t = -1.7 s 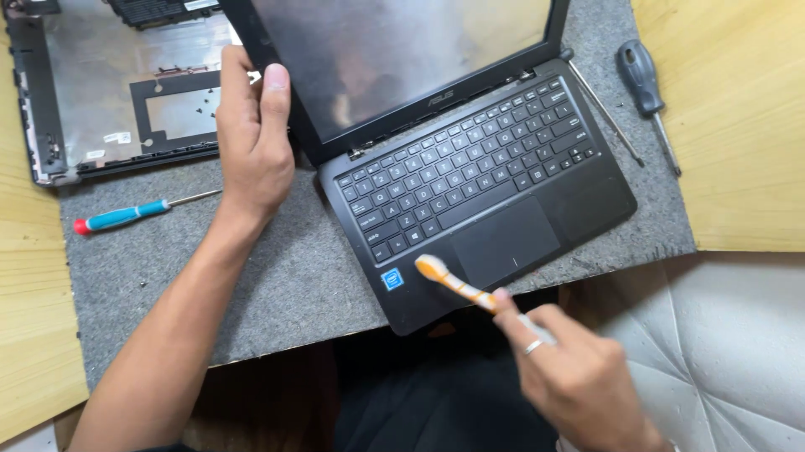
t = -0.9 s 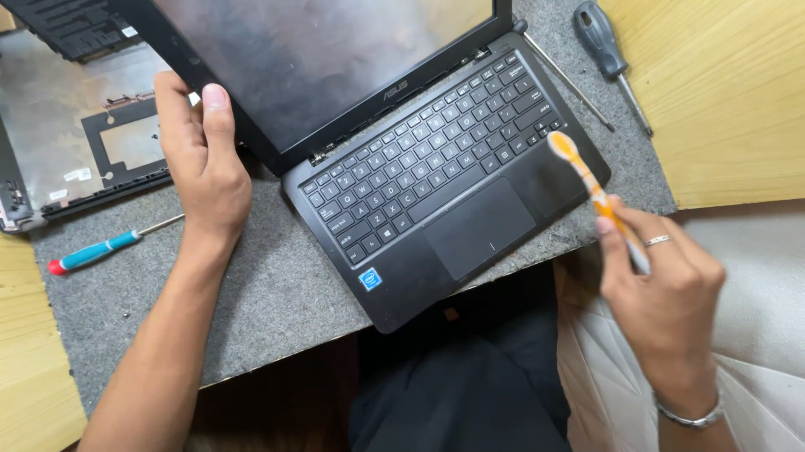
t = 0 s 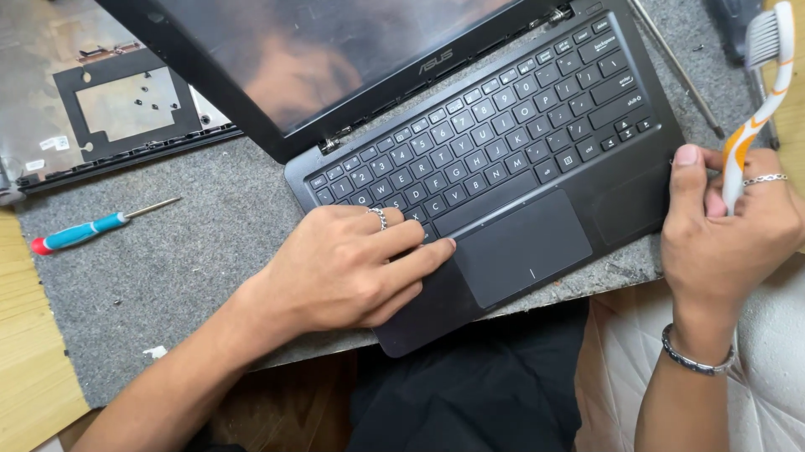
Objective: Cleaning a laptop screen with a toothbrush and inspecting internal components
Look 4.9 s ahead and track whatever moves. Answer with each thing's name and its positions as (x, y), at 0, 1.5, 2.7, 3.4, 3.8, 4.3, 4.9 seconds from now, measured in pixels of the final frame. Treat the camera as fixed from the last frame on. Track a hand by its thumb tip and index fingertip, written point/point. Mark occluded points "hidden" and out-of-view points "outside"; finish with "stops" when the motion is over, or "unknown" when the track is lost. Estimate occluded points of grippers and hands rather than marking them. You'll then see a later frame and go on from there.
orange and white toothbrush: (755, 123) (732, 119) (726, 118) (733, 113) (745, 103) (743, 111) (707, 130)
left hand: (429, 271)/(443, 244) (519, 209)/(566, 177) (505, 210)/(495, 210) (448, 247)/(458, 236) (147, 131)/(177, 138) (254, 104)/(188, 41) (273, 136)/(172, 66)
right hand: (696, 147)/(700, 175) (684, 147)/(699, 195) (686, 144)/(700, 200) (689, 143)/(703, 199) (696, 136)/(703, 173) (684, 141)/(698, 159) (662, 163)/(683, 155)

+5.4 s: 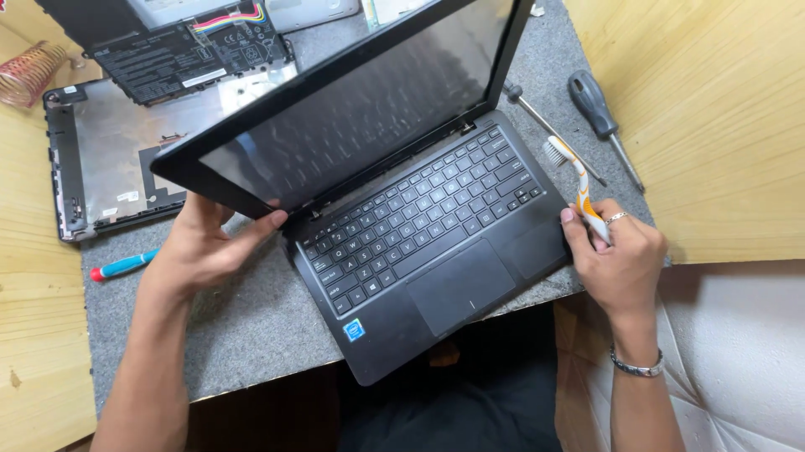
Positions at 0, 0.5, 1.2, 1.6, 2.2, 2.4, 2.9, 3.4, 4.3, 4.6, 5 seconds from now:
black ASUS laptop: (405, 188) (404, 187) (409, 186) (414, 191) (473, 215) (459, 217) (453, 227) (451, 232) (456, 229) (511, 190) (388, 251)
orange and white toothbrush: (582, 191) (579, 187) (585, 184) (593, 182) (673, 186) (698, 197) (660, 192) (664, 193) (615, 173) (753, 164) (587, 292)
left hand: (276, 226)/(251, 178) (191, 115)/(219, 67) (287, 120)/(299, 69) (342, 161)/(331, 100) (427, 302)/(435, 202) (447, 336)/(465, 252) (433, 346)/(470, 286) (451, 351)/(472, 296) (431, 333)/(476, 307) (467, 333)/(482, 296) outside/(188, 344)
right hand: (567, 211)/(582, 220) (572, 205)/(586, 223) (574, 202)/(589, 221) (580, 197)/(592, 217) (638, 196)/(627, 184) (661, 202)/(644, 178) (630, 206)/(613, 203) (628, 199)/(611, 207) (599, 201)/(617, 235) (726, 194)/(700, 175) (590, 353)/(517, 312)

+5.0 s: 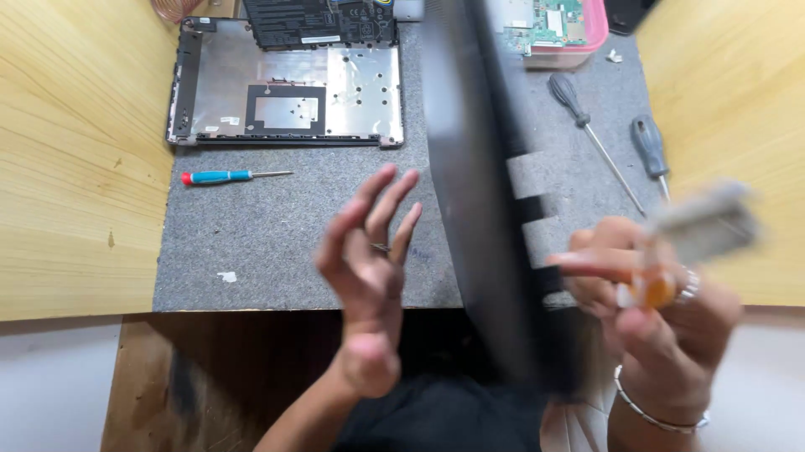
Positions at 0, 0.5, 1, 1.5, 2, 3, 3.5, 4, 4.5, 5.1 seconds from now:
black ASUS laptop: (497, 201) (398, 225) (463, 229) (464, 234) (466, 232) (467, 230) (468, 234) stops
orange and white toothbrush: (673, 257) (590, 208) (639, 203) (635, 196) (646, 197) (643, 201) (640, 201) stops
left hand: (352, 352)/(355, 215) (282, 230)/(276, 205) (341, 218)/(343, 214) (351, 236)/(346, 229) (360, 153)/(338, 159) (356, 151)/(375, 147) (354, 160)/(372, 155) (354, 164)/(360, 162) (350, 167)/(366, 162) (351, 169)/(368, 163)
right hand: (669, 302)/(598, 273) (560, 239)/(559, 247) (586, 232)/(618, 246) (582, 230)/(619, 243) (584, 221)/(620, 241) (585, 222)/(617, 242) (585, 224)/(614, 245) (586, 222)/(613, 244) (586, 223)/(611, 248) (587, 225)/(605, 243)

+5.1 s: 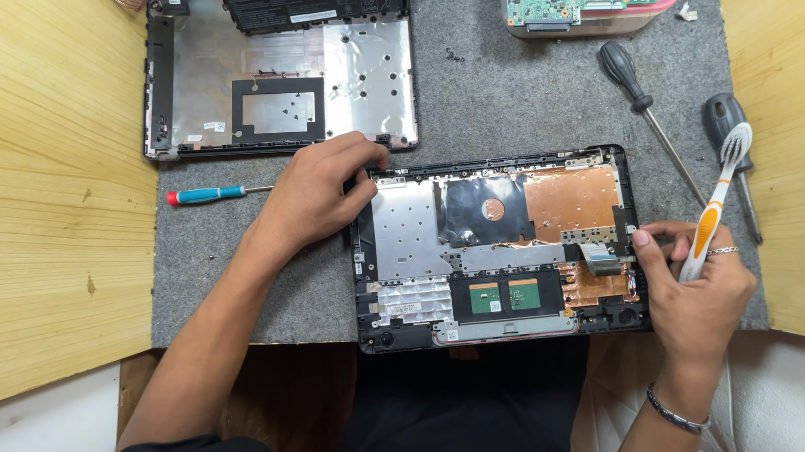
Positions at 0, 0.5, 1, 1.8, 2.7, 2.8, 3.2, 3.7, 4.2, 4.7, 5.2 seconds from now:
left hand: (361, 176)/(381, 167) (362, 175)/(385, 169) (362, 176)/(380, 170) (363, 181)/(379, 174) (361, 181)/(381, 172) (363, 181)/(381, 173) (367, 180)/(385, 170) (359, 189)/(379, 185) stops
right hand: (643, 228)/(665, 251) (644, 227)/(678, 260) stops

